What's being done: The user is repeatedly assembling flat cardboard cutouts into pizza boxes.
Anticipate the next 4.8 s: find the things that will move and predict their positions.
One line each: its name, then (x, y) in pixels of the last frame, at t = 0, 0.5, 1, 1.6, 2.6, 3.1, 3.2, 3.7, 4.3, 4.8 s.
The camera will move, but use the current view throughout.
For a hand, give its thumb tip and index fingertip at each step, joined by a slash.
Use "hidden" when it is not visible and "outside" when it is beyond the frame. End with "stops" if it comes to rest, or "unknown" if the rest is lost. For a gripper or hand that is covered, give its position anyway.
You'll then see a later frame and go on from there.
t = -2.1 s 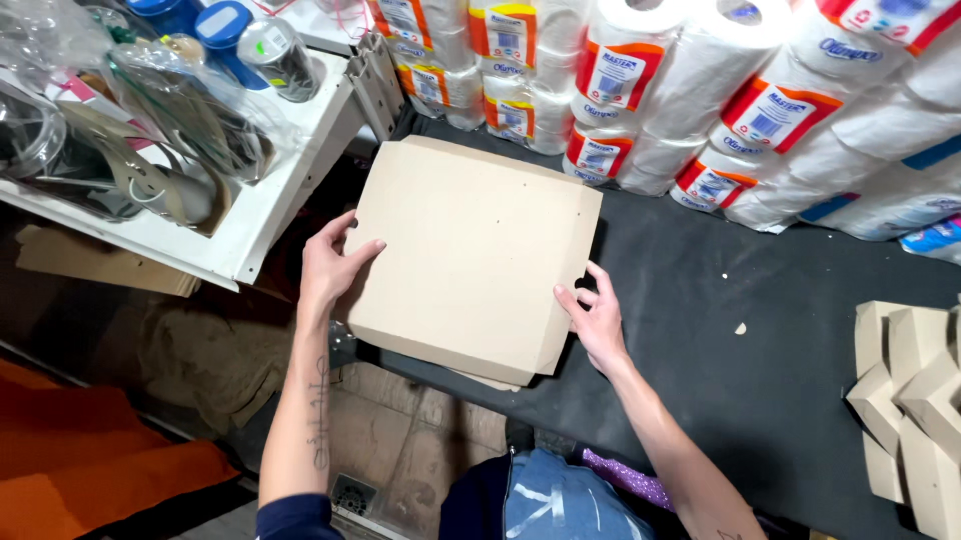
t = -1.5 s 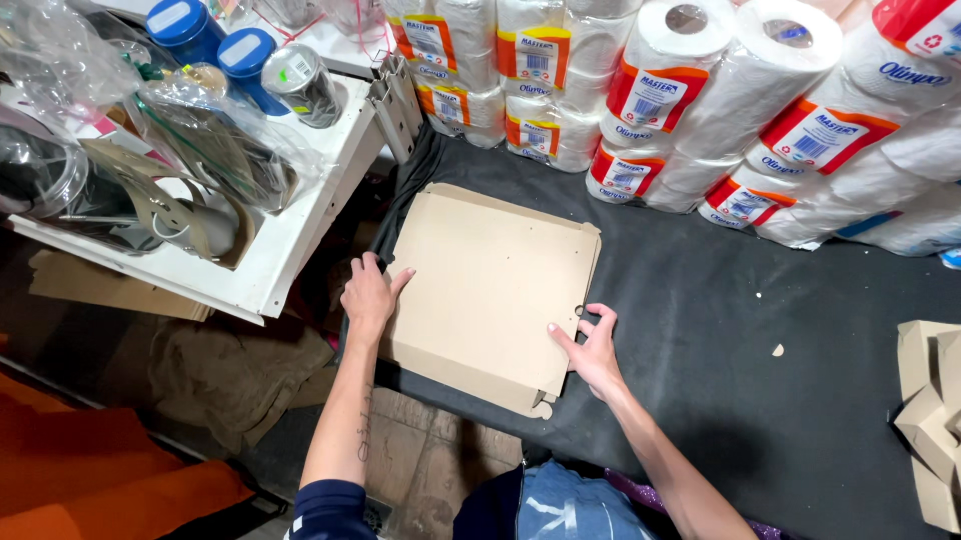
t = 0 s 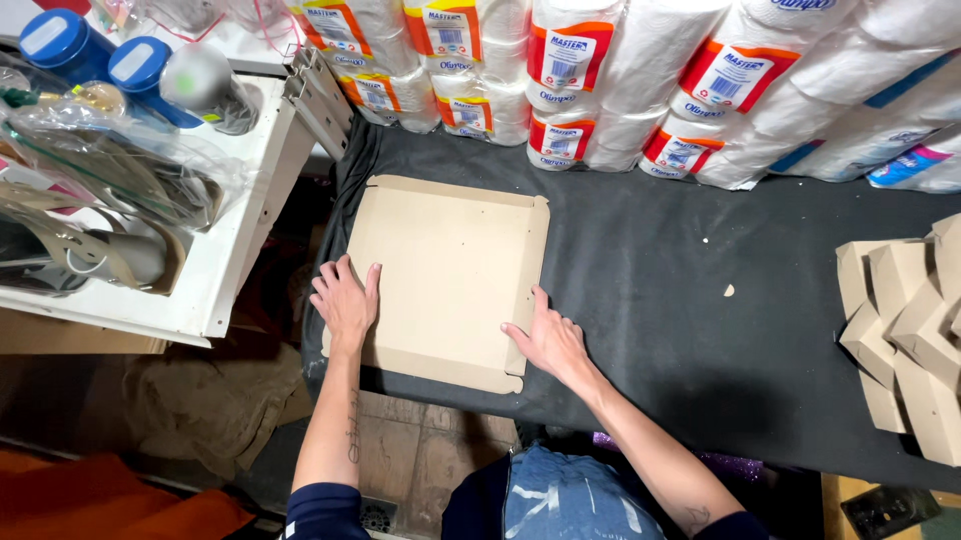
brown cardboard pizza box half: hidden outside outside outside (654, 318) (652, 316) (651, 314) (647, 309) (647, 309) (654, 316)
left hand: (377, 266)/(348, 261) (393, 264)/(358, 260) (854, 323)/(847, 289) outside (586, 314)/(587, 313) (580, 317)/(595, 290) (584, 319)/(602, 292) (761, 430)/(727, 423) (762, 420)/(726, 421) (762, 437)/(727, 428)
right hand: (508, 329)/(534, 293) (548, 333)/(568, 303) outside outside (795, 373)/(783, 364) (801, 380)/(798, 333) (792, 381)/(791, 334) (770, 444)/(769, 437) (774, 434)/(771, 428) (796, 440)/(793, 435)

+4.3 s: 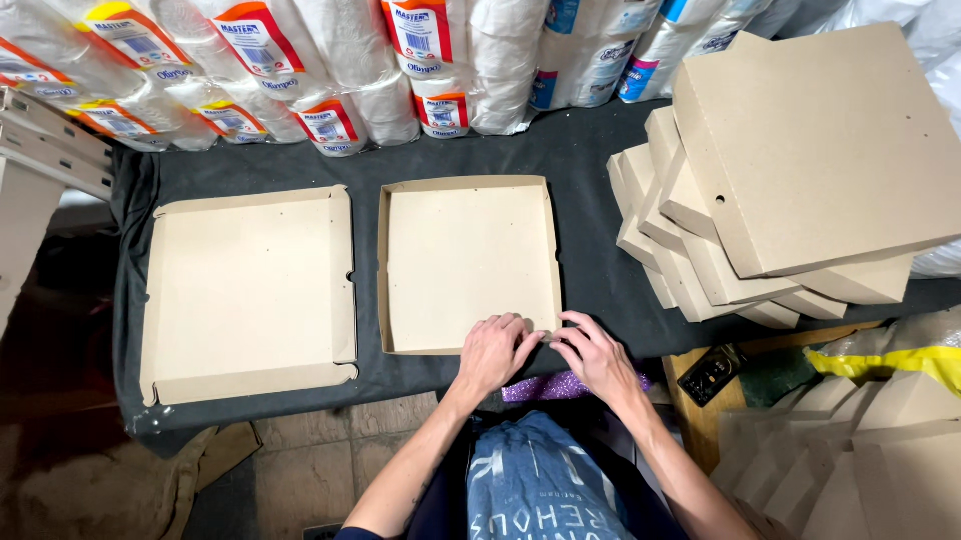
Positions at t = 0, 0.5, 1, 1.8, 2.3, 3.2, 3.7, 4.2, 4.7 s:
brown cardboard pizza box half: (468, 266) (476, 271) (480, 268) (466, 250) (497, 255) (472, 246) (488, 255) (474, 245) (469, 244)
left hand: (543, 335)/(521, 346) (534, 350)/(515, 352) (445, 378)/(422, 352) (510, 337)/(496, 342) (407, 360)/(420, 329) (521, 340)/(513, 343) (393, 353)/(405, 326) (514, 350)/(500, 350) (520, 336)/(519, 339)
right hand: (556, 344)/(554, 340) (579, 343)/(579, 340) (582, 314)/(580, 305) (544, 346)/(544, 345) (603, 317)/(603, 311) (540, 344)/(540, 343) (592, 331)/(592, 327) (527, 363)/(529, 353) (529, 342)/(535, 343)

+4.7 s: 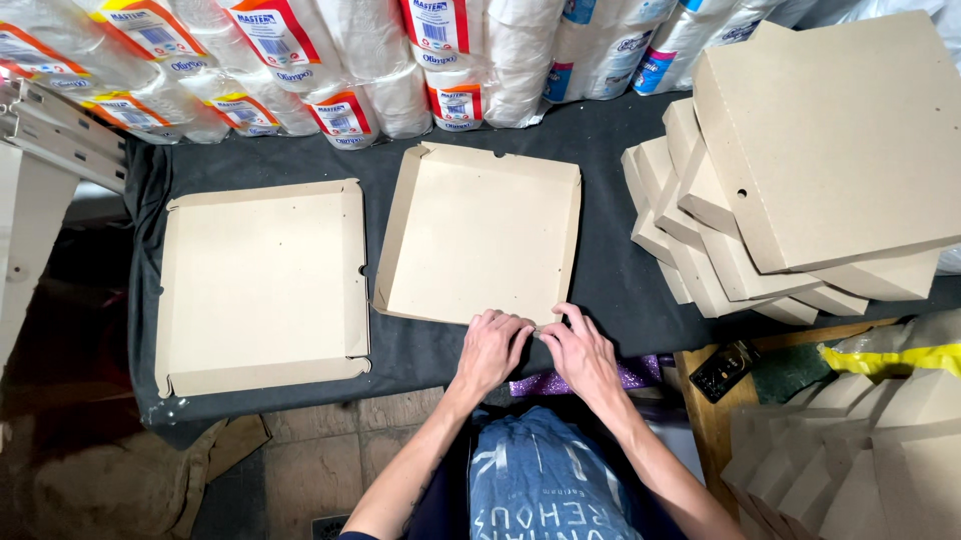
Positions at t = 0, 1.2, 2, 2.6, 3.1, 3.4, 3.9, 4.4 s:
brown cardboard pizza box half: (479, 237) (507, 254) (511, 276) (399, 281) (242, 271) (261, 291) stops
left hand: (533, 330)/(530, 333) (457, 376)/(451, 350) (406, 348)/(369, 285) (282, 324)/(278, 325) (123, 281)/(102, 282) (168, 296)/(140, 318) stops
right hand: (541, 336)/(547, 337) (584, 339)/(581, 335) (585, 345)/(569, 348) (508, 279)/(513, 246) (339, 260)/(366, 231) (338, 280)/(371, 260) (331, 315)/(365, 278) (334, 349)/(353, 286)

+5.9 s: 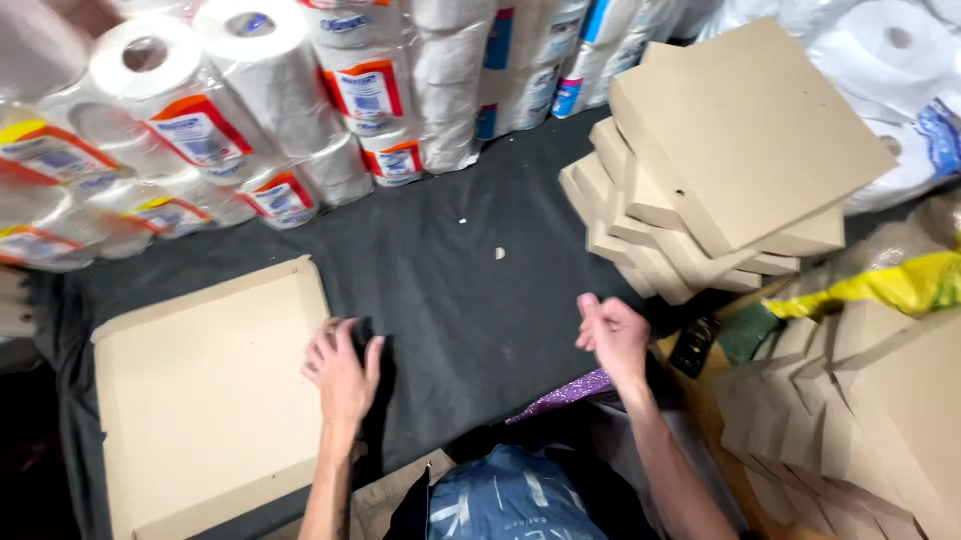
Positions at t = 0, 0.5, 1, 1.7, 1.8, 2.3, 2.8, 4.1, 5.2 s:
brown cardboard pizza box half: (746, 132) (746, 132) (637, 250) (480, 341) (479, 345) (470, 329) (463, 327) (470, 306) (477, 300)
left hand: (371, 338)/(340, 322) (650, 325)/(641, 293) (573, 280)/(555, 258) (389, 388)/(393, 387) (393, 384)/(387, 382) (391, 385)/(359, 344) (463, 373)/(455, 355) (463, 414)/(440, 398) (409, 437)/(424, 398)
right hand: (567, 308)/(571, 326) (747, 261)/(752, 278) (726, 340)/(715, 327) (567, 315)/(559, 305) (557, 322)/(555, 308) (579, 302)/(559, 282) (557, 375)/(558, 362) (552, 359)/(540, 359) (591, 340)/(590, 337)

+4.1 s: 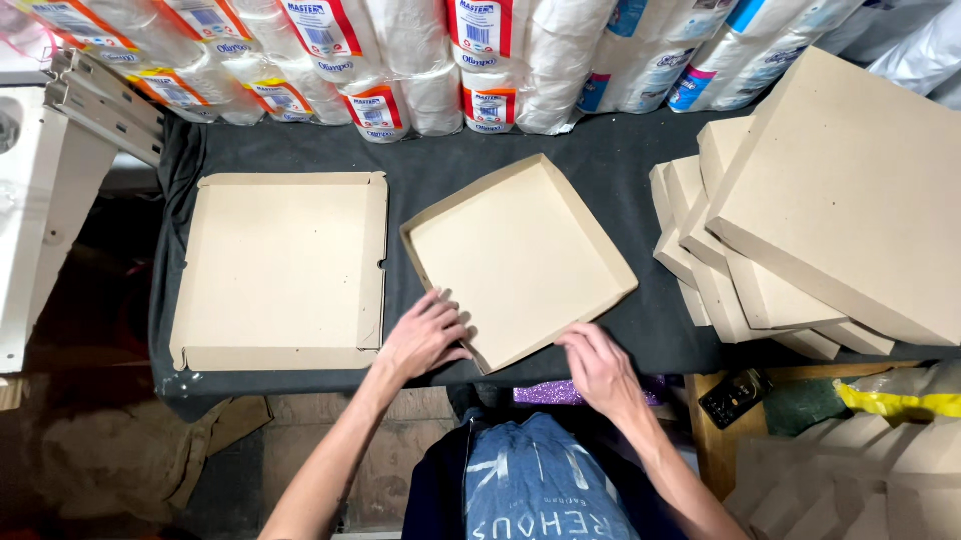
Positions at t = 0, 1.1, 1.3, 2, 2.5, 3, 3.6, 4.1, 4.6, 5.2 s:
brown cardboard pizza box half: (517, 262) (526, 260) (528, 256) (514, 246) (514, 246) (531, 254) (513, 233) (516, 232) (536, 254) (521, 283)
left hand: (474, 359)/(459, 337) (420, 361)/(445, 331) (456, 354)/(447, 333) (541, 340)/(533, 344) (539, 336)/(530, 340) (431, 335)/(442, 319) (546, 337)/(534, 335) (544, 333)/(537, 335) (420, 313)/(439, 299) (404, 312)/(420, 302)
right hand: (577, 340)/(564, 335) (624, 336)/(625, 334) (604, 337)/(600, 332) (580, 352)/(579, 349) (576, 351)/(577, 349) (630, 341)/(631, 340) (560, 347)/(561, 343) (567, 344)/(568, 342) (629, 343)/(631, 339) (602, 362)/(633, 331)

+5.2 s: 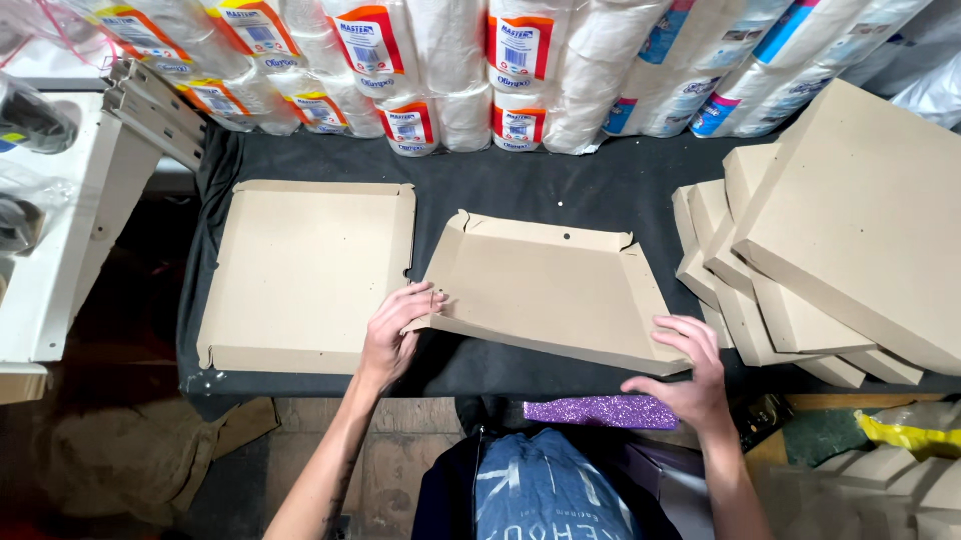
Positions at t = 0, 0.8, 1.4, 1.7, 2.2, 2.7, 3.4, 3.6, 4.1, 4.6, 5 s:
brown cardboard pizza box half: (548, 293) (383, 329) (299, 277) (298, 275) (296, 276) (297, 274) (308, 273) (298, 269) (339, 254) stops
brown cardboard pizza box half: (859, 222) (859, 222) (859, 222) (859, 222) (859, 222) (859, 222) (859, 222) (859, 222) (859, 222) (859, 222) (925, 231)
left hand: (432, 317)/(447, 308) (281, 313)/(273, 298) (218, 262)/(198, 256) (207, 274)/(182, 303) (223, 338)/(194, 325) (252, 238)/(221, 217) (261, 197)/(254, 192) (301, 195)/(282, 181) (426, 249)/(411, 211) (606, 280)/(599, 246) (769, 220)/(745, 202)
right hand: (624, 376)/(656, 346) (481, 332)/(502, 250) (374, 277)/(412, 246) (385, 285)/(416, 259) (374, 302)/(394, 278) (359, 337)/(389, 274) (367, 333)/(389, 273) (368, 332)/(391, 271) (447, 323)/(454, 297) outside outside

